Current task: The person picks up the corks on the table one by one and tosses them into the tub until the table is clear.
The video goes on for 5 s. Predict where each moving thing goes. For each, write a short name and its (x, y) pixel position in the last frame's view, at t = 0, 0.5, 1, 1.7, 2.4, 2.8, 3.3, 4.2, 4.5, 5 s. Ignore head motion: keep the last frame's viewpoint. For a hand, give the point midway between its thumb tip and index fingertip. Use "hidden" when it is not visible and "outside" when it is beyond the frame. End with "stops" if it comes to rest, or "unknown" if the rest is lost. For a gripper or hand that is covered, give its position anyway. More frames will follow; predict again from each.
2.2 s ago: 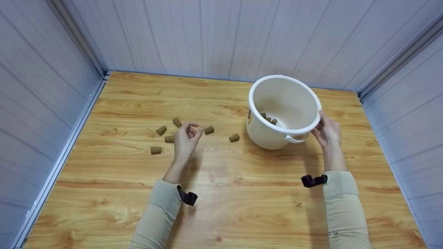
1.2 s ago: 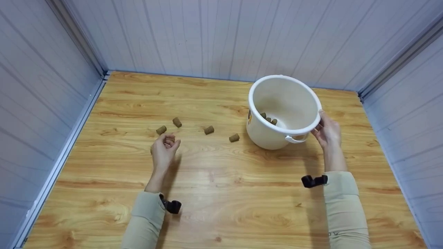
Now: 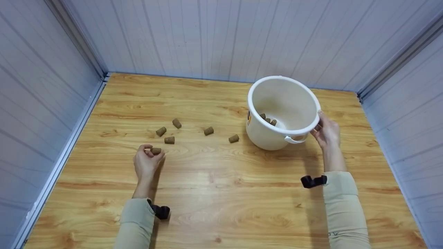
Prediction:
brown cork: (156, 151) (156, 151) (156, 151) (156, 151) (159, 150) (164, 148) (175, 141) (198, 130) (206, 126) (226, 120)
left hand: (156, 148) (154, 150) (154, 151) (154, 150) (157, 150) (163, 147) (173, 141) (197, 130) (205, 126) (224, 120)

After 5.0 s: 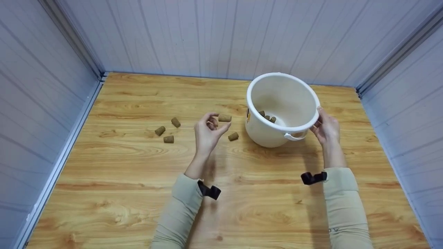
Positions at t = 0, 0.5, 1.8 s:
brown cork: (225, 118) (243, 110) (279, 96)
left hand: (223, 118) (242, 110) (277, 94)

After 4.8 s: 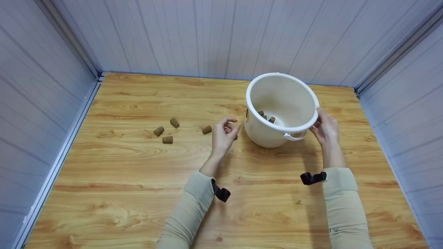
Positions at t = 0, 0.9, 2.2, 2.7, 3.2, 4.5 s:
brown cork: (235, 137) (235, 137) (233, 136) (232, 136) (233, 134) (242, 126)
left hand: (236, 122) (231, 132) (232, 135) (231, 134) (231, 133) (239, 125)

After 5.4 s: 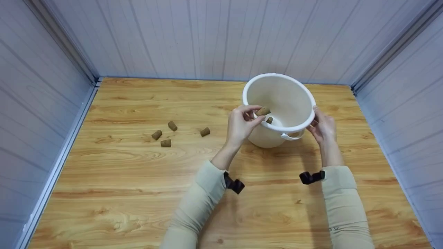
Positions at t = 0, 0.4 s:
brown cork: (263, 111) (272, 102)
left hand: (261, 111) (270, 102)

